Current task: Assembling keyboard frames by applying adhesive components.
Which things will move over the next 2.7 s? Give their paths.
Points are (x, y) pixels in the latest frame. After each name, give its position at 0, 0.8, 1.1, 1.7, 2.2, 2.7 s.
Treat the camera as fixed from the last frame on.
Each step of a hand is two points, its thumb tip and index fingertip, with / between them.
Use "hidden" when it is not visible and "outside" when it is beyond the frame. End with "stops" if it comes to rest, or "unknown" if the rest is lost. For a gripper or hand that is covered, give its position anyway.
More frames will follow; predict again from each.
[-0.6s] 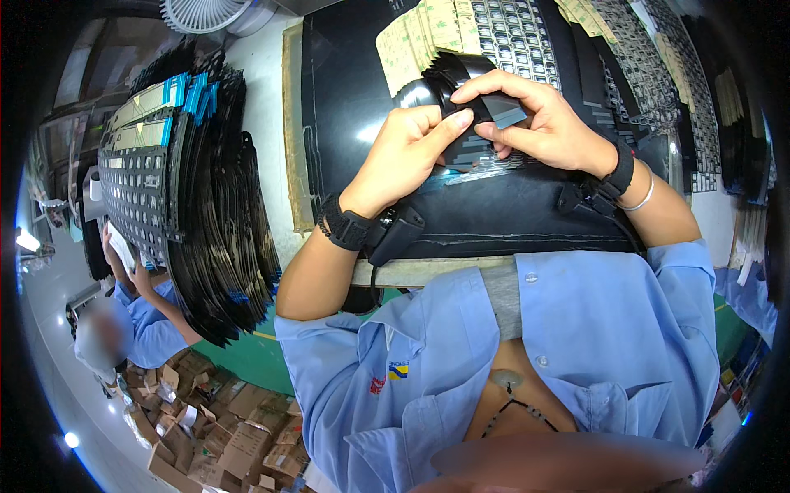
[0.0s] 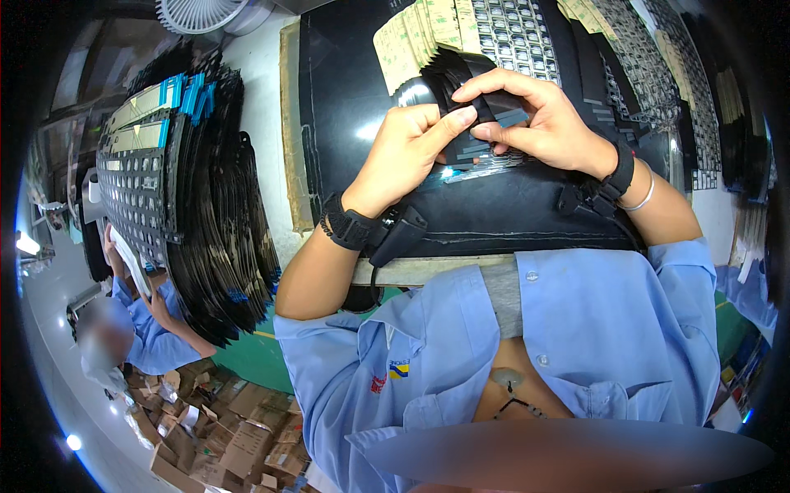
bunch of black ribbon tails of keyboard membranes: (459, 104) (457, 101) (454, 100) (450, 98) (454, 110) (440, 110)
left hand: (464, 116)/(466, 139) (449, 115)/(458, 127) (443, 115)/(464, 113) (471, 101)/(482, 110) (464, 111)/(474, 125) (450, 112)/(448, 119)
right hand: (486, 133)/(459, 96) (506, 113)/(451, 84) (446, 59)/(432, 59) unknown

